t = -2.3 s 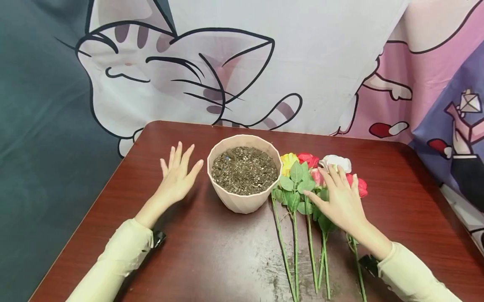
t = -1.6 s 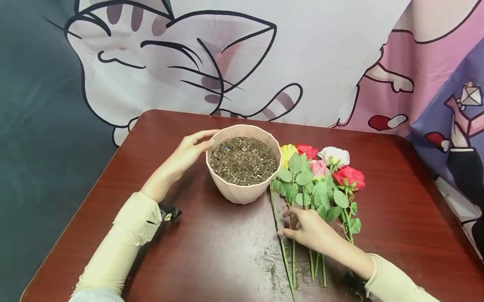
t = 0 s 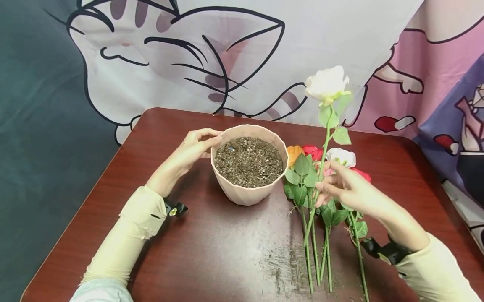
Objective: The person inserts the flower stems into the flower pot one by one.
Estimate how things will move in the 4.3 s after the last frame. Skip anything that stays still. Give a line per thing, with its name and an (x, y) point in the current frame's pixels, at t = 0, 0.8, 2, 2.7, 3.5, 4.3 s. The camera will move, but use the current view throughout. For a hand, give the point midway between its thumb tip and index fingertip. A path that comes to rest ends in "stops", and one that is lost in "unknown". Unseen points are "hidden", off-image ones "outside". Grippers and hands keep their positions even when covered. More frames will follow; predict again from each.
cream rose: (326, 144) (315, 55) (250, 73) (238, 75) stops
right hand: (318, 182) (302, 95) (244, 117) (241, 128) (241, 116) (305, 129)

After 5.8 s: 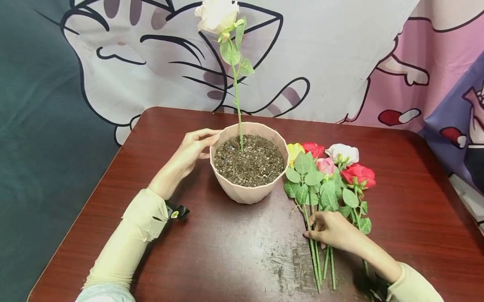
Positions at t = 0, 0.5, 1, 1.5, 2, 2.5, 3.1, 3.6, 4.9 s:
yellow-orange rose: (303, 203) (307, 200) (333, 169) (365, 131) (374, 85) (339, 52) (288, 75) (273, 84) (265, 83)
right hand: (306, 232) (311, 234) (326, 212) (344, 170) (341, 131) (308, 101) (272, 112) (264, 120) (258, 124)

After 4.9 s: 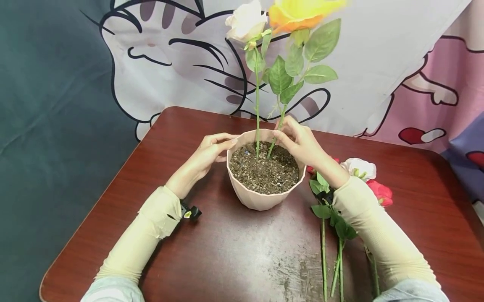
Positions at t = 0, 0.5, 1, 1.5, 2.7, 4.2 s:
yellow-orange rose: (287, 92) (278, 87) stops
red rose: (324, 222) (324, 222) (324, 222) (324, 222) (322, 222) (401, 140)
right hand: (276, 131) (276, 126) (306, 138) (352, 174) (320, 245) (364, 191)

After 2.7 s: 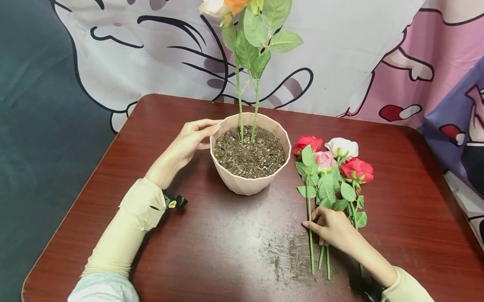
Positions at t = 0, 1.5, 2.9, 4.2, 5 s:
red rose: (309, 201) (382, 115) (296, 69) (295, 73) (301, 72)
right hand: (307, 223) (347, 168) (274, 120) (266, 120) (307, 118)

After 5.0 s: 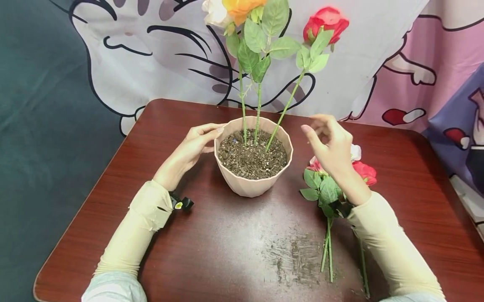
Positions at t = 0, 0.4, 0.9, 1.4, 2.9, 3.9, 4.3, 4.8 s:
pink rose: (328, 210) (328, 210) (328, 210) (329, 209) (387, 150) (272, 93) (256, 90) (256, 95)
right hand: (308, 121) (349, 149) (353, 197) (330, 236) (353, 190) (257, 135) (248, 135) (247, 140)

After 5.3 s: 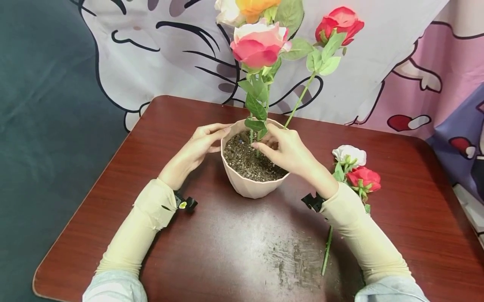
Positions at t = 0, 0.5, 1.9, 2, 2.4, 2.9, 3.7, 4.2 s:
white rose: (341, 174) (341, 174) (341, 174) (341, 174) (341, 174) (336, 196) (369, 153) (424, 134)
right hand: (254, 138) (274, 140) (344, 214) (340, 220) (331, 232) (334, 235) (340, 210) (345, 158)

